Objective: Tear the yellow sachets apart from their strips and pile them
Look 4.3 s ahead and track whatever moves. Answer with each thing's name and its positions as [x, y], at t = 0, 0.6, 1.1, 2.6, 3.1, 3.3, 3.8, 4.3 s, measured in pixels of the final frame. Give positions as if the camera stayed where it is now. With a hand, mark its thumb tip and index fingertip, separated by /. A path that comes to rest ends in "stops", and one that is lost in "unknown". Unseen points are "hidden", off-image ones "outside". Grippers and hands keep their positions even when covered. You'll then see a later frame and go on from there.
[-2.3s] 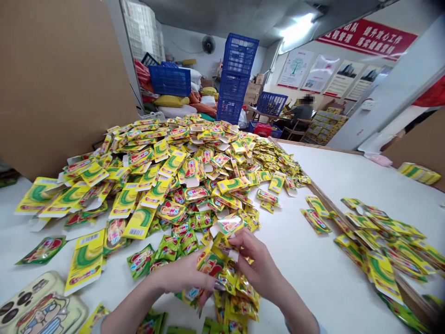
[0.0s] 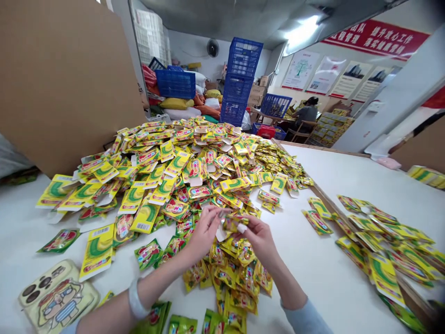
yellow printed carton: hidden [227, 225] [226, 213] [224, 245] hidden hidden hidden hidden
yellow sachet: [235, 224] [246, 226] [252, 220] hidden hidden hidden hidden hidden
yellow sachet: hidden hidden hidden hidden hidden [245, 217] [238, 219] [233, 223]
green sachet: hidden hidden hidden [207, 216] [207, 216] [207, 218] [220, 218] hidden
left hand: [223, 216]/[228, 213] [216, 228]/[220, 206] [207, 214]/[202, 193] [234, 269]/[233, 227] [207, 216]/[202, 207] [209, 220]/[205, 216] [218, 216]/[218, 219] [228, 227]/[234, 222]
right hand: [240, 225]/[238, 217] [247, 225]/[246, 222] [251, 221]/[249, 217] [239, 251]/[227, 255] [282, 213]/[283, 204] [250, 220]/[249, 213] [246, 219]/[249, 219] [234, 227]/[233, 220]

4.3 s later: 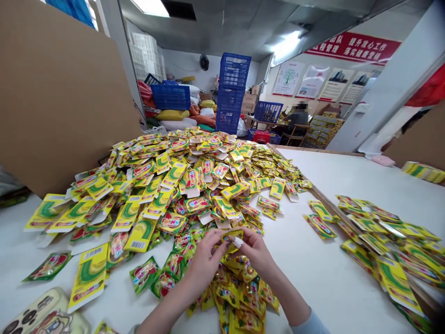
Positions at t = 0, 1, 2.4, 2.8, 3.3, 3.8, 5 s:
yellow printed carton: hidden [206, 219] [225, 267] [227, 260] [337, 205] hidden hidden
yellow sachet: [232, 235] [252, 225] [241, 258] hidden hidden hidden hidden
left hand: [228, 239]/[233, 233] [211, 229]/[210, 220] [237, 287]/[243, 265] [242, 287]/[241, 251] [199, 232]/[200, 230] [211, 242]/[210, 238] [228, 245]/[230, 237]
right hand: [234, 238]/[232, 231] [253, 230]/[250, 229] [244, 261]/[235, 255] [240, 265]/[231, 272] [275, 232]/[275, 225] [241, 248]/[237, 243] [237, 245]/[232, 242]

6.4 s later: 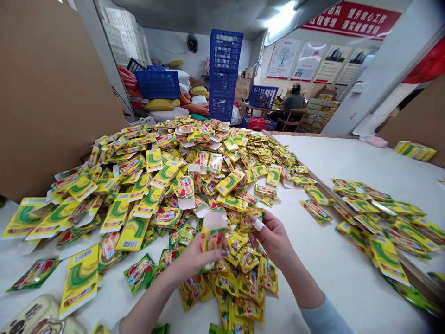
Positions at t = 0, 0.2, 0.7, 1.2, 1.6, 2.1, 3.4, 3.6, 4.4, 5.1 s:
yellow printed carton: [214, 237] [228, 253] [229, 250] [234, 243] [320, 220] stops
yellow printed carton: [186, 190] [186, 190] [186, 190] [186, 190] [186, 190] [186, 190] [186, 190] [186, 190] [220, 248] [221, 255]
yellow and green sachet pair: [250, 219] [243, 225] [238, 238] hidden hidden hidden hidden hidden hidden hidden
yellow and green sachet pair: hidden hidden hidden hidden hidden [228, 229] [222, 226] [238, 218] [238, 228] hidden
left hand: [224, 249]/[226, 237] [242, 266]/[239, 258] [240, 268]/[236, 257] [236, 261]/[232, 231] [195, 228]/[193, 218] [192, 237]/[189, 218] [216, 224]/[217, 218] [206, 209]/[214, 201] [236, 265]/[236, 251] unknown
right hand: [250, 221]/[249, 216] [245, 228]/[243, 221] [246, 244]/[238, 234] [259, 234]/[249, 236] [270, 214]/[270, 206] [237, 230]/[233, 229] [222, 232]/[222, 219] [237, 221]/[233, 215] [239, 229]/[237, 222] [239, 248]/[231, 253]

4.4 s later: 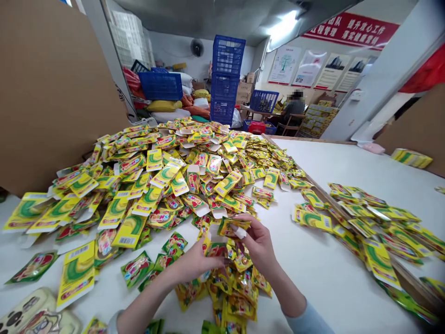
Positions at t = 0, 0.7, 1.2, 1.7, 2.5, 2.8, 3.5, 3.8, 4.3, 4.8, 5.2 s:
yellow printed carton: [216, 246] [216, 253] [298, 198] hidden hidden hidden hidden hidden hidden hidden hidden
yellow printed carton: [197, 204] [197, 204] [197, 204] [197, 204] [197, 204] [197, 204] [201, 206] [200, 235] [213, 251] [213, 252] [221, 247]
yellow and green sachet pair: hidden hidden hidden [227, 237] [217, 233] [220, 228] [238, 226] [243, 220] hidden hidden hidden
right hand: [235, 229]/[233, 222] [234, 247]/[226, 251] [303, 212]/[299, 204] [230, 243]/[225, 231] [229, 238]/[222, 232] [222, 234]/[218, 227] [240, 223]/[240, 217] [242, 223]/[242, 214] [233, 252]/[216, 256] [231, 258]/[218, 267] [242, 245]/[232, 248]

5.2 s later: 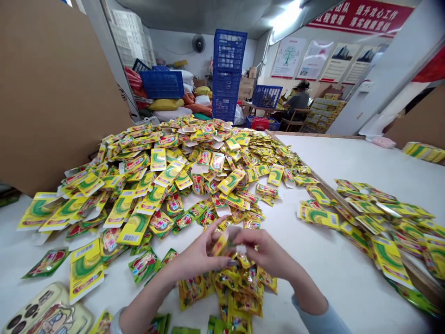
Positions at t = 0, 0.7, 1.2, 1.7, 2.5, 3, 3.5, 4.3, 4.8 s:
yellow printed carton: [225, 243] [306, 193] stops
yellow printed carton: hidden hidden hidden hidden [205, 224] [222, 251] [224, 254] [356, 201] hidden
yellow sachet: hidden [252, 219] [219, 229] [238, 224] [233, 232] [234, 229] hidden hidden hidden
green sachet: [184, 221] [192, 211] hidden hidden hidden hidden hidden hidden hidden
left hand: [227, 257]/[224, 217] [190, 212]/[194, 206] [221, 236]/[224, 234] [212, 218]/[221, 208] [208, 233]/[204, 219] [236, 264]/[236, 252] [230, 271]/[239, 250] [203, 224]/[201, 222] [203, 221]/[204, 207]
right hand: [246, 242]/[237, 244] [256, 222]/[255, 221] [228, 232]/[231, 232] [237, 228]/[235, 227] [238, 236]/[236, 231] [239, 236]/[235, 230] [243, 252]/[236, 255] [332, 207]/[332, 196] [236, 227]/[231, 220]

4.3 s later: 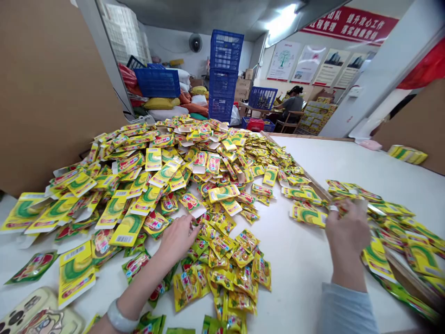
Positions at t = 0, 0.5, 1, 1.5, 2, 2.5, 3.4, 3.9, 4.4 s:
yellow printed carton: [224, 193] [224, 193] [224, 193] [224, 193] [228, 192] [216, 242] [226, 252] [310, 198] [369, 224]
yellow and green sachet pair: hidden [223, 222] [218, 232] [227, 232] [258, 209] [245, 220] hidden hidden hidden
left hand: [199, 224]/[197, 223] [200, 222]/[200, 207] [212, 228]/[217, 221] [222, 233]/[218, 237] [236, 198]/[227, 184] [228, 252]/[230, 238] [239, 271]/[241, 265] [189, 232]/[194, 220] [185, 228]/[183, 223]
right hand: [324, 206]/[324, 196] [232, 227]/[227, 220] [225, 238]/[221, 240] [228, 226]/[228, 220] [259, 207]/[258, 207] [245, 221]/[243, 216] [242, 248]/[229, 250] [315, 207]/[314, 199] [228, 234]/[226, 222]

